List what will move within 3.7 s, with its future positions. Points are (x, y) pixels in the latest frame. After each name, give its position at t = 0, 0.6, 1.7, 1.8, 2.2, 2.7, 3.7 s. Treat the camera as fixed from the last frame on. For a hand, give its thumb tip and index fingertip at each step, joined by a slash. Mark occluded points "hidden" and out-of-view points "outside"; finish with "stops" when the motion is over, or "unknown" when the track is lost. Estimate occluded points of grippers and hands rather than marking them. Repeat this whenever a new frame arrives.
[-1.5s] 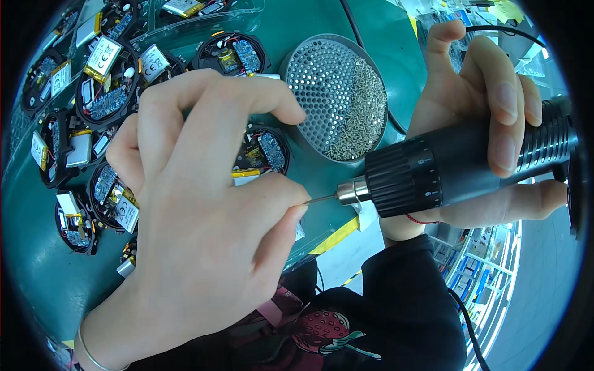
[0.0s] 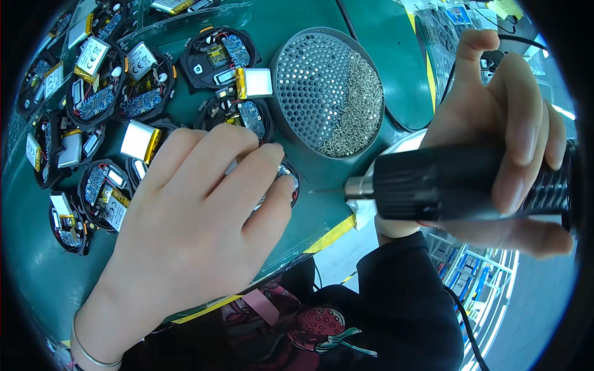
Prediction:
black electric screwdriver: (455, 183) (430, 216) (432, 224) (427, 219) (410, 258) (471, 144) (460, 162)
left hand: (261, 233)/(276, 187) (259, 228)/(274, 190) (253, 240)/(265, 202) (251, 240)/(263, 199) (261, 227)/(272, 182) (272, 227)/(275, 198) (263, 221)/(244, 192)
right hand: (558, 248)/(558, 169) (495, 328)/(534, 240) (476, 343)/(513, 266) (475, 343)/(511, 265) (459, 353)/(495, 284) (548, 253)/(555, 147) (547, 259)/(556, 160)

